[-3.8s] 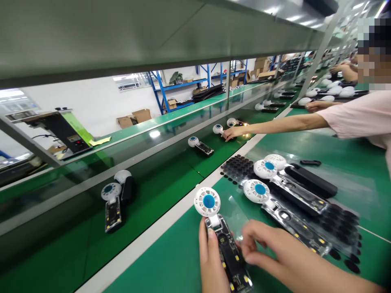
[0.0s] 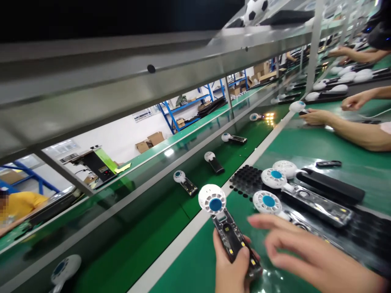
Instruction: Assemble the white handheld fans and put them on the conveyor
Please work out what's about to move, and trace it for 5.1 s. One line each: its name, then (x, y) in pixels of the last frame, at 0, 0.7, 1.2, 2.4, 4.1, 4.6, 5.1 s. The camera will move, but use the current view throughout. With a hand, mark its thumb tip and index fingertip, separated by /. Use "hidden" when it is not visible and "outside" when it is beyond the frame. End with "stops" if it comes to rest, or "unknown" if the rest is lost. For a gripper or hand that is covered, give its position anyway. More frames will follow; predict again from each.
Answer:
white handheld fan with black handle: (226, 230) (233, 229) (232, 228) (226, 230) hidden (197, 177) (197, 177)
white handheld fan with black handle: (185, 182) (185, 182) (185, 182) (185, 182) (203, 194) (223, 251) (231, 250)
left hand: (248, 243)/(222, 227) (262, 267)/(225, 235) (261, 264)/(226, 237) (229, 236)/(222, 232) (204, 200)/(204, 193) (222, 250)/(229, 250) (260, 272)/(231, 248)
right hand: (268, 260)/(279, 273) (243, 230)/(242, 238) (247, 236)/(243, 241) unknown

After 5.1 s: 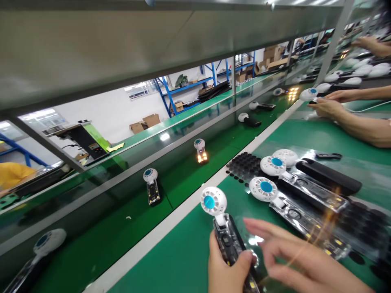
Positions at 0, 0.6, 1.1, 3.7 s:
white handheld fan with black handle: (225, 230) (233, 228) (233, 227) (156, 162)
white handheld fan with black handle: (152, 186) (152, 186) (152, 186) (230, 216)
left hand: (250, 250)/(222, 227) (253, 262)/(220, 226) (253, 257)/(220, 226) (256, 241)/(219, 219)
right hand: (257, 254)/(264, 266) (243, 237)/(247, 247) (244, 239)/(243, 249) (255, 225)/(259, 239)

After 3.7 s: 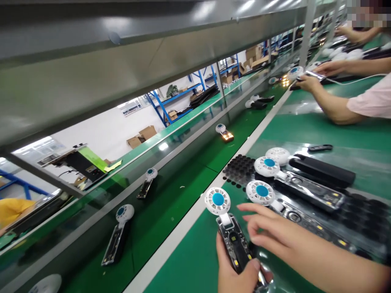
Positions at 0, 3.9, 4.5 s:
white handheld fan with black handle: (229, 230) (221, 145) (221, 145)
white handheld fan with black handle: (117, 233) (235, 259) (240, 252)
left hand: (260, 255)/(222, 232) (225, 259)/(234, 247) (237, 266)/(235, 251)
right hand: (255, 237)/(261, 252) outside (261, 269)/(259, 277)

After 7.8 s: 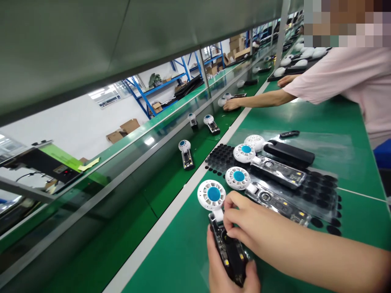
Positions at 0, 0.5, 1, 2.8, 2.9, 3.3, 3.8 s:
white handheld fan with black handle: (220, 228) (220, 227) (220, 228) (174, 172) stops
white handheld fan with black handle: (261, 195) (261, 195) (261, 195) (261, 195) (261, 195) (263, 189) (245, 212)
right hand: (234, 226)/(233, 234) (233, 229)/(232, 237) (234, 229)/(226, 223) unknown

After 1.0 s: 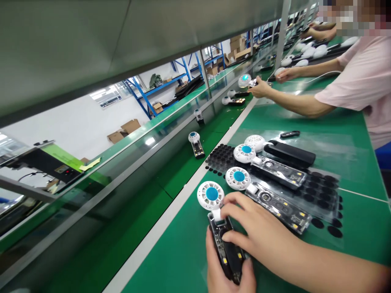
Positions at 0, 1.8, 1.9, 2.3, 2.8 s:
white handheld fan with black handle: (220, 228) (174, 172) stops
white handheld fan with black handle: (263, 196) (263, 196) (263, 196) (263, 189) (245, 212)
left hand: (242, 256)/(210, 231) (205, 171)/(201, 178) (223, 174)/(220, 188) (279, 196)/(241, 184) (258, 213)/(238, 204)

